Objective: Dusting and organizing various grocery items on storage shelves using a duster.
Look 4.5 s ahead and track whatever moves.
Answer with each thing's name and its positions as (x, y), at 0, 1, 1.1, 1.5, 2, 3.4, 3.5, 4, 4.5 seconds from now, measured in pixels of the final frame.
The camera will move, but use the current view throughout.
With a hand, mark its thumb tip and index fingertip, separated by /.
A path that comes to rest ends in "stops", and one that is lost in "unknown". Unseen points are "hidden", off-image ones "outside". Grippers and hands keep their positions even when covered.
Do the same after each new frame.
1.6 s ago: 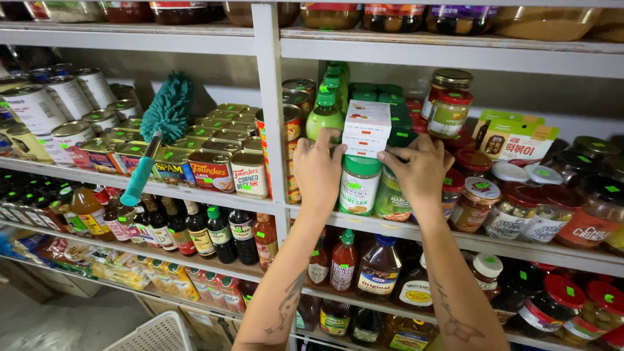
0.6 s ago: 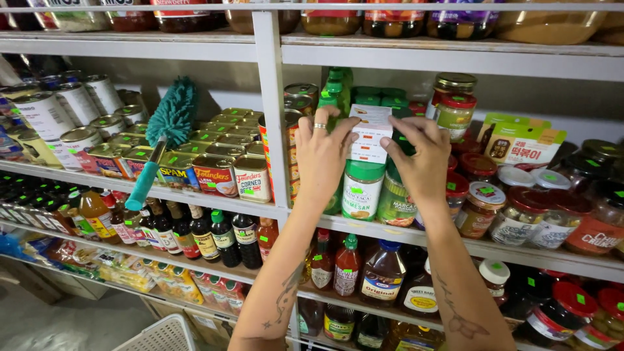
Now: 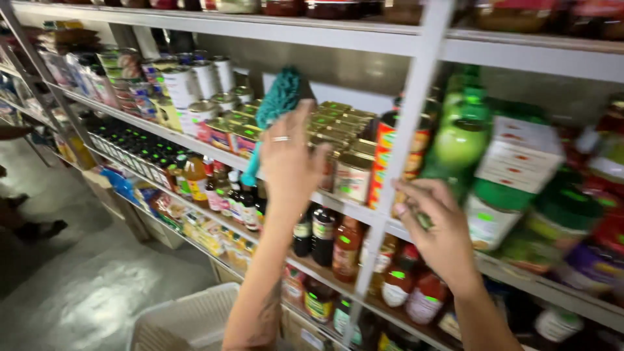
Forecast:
teal microfiber duster: (274, 109) (288, 118) (290, 124) (274, 131) (268, 132) (274, 203) (286, 215) (364, 265) (406, 271)
left hand: (326, 150)/(307, 106) (264, 202)/(270, 190) (258, 199)/(260, 188) (212, 166)/(210, 155) (238, 136)/(229, 131) (205, 92)/(209, 82) (214, 100)/(214, 89) (286, 162)/(288, 152) (253, 142)/(253, 125)
right hand: (399, 204)/(401, 180) (314, 170)/(320, 153) (332, 169)/(337, 155) (321, 163)/(335, 149) (311, 166)/(322, 151) (316, 274)/(331, 249) (327, 294)/(342, 270) outside outside

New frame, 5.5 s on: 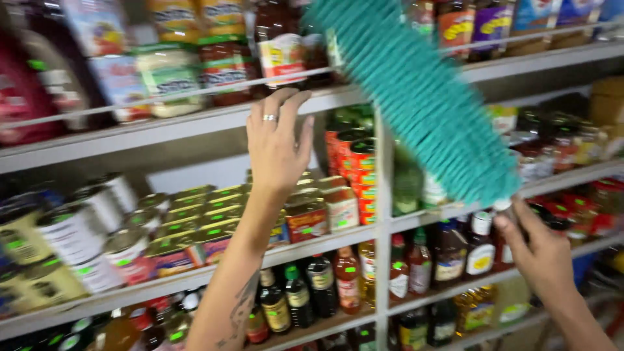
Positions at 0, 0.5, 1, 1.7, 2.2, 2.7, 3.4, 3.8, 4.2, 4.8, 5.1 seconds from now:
teal microfiber duster: (453, 137) outside outside outside outside outside outside outside outside outside outside
left hand: (310, 123)/(308, 97) (464, 133)/(473, 119) (586, 134)/(596, 124) outside outside outside outside outside outside outside outside
right hand: (497, 225)/(511, 201) outside outside outside outside outside outside outside outside outside outside

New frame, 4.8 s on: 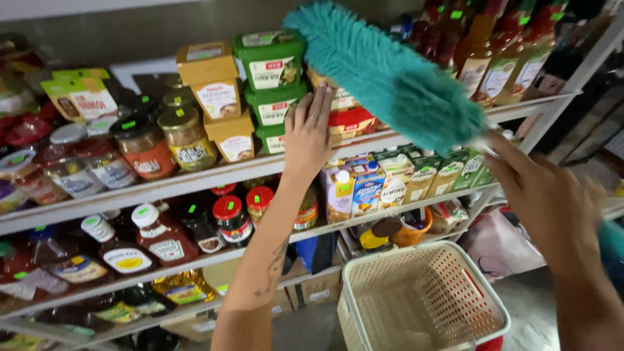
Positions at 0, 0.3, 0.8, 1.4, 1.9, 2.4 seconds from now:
teal microfiber duster: (424, 102) (405, 237) (319, 214) (287, 208) (283, 212) (310, 263)
left hand: (326, 133)/(325, 93) (313, 230)/(317, 219) (271, 260)/(276, 250) (255, 235)/(252, 222) (241, 232)/(235, 213) (275, 260)/(259, 242)
right hand: (489, 168)/(494, 138) (485, 292)/(485, 282) (359, 240)/(360, 225) (319, 232)/(317, 215) (312, 245)/(309, 225) (364, 313)/(364, 298)

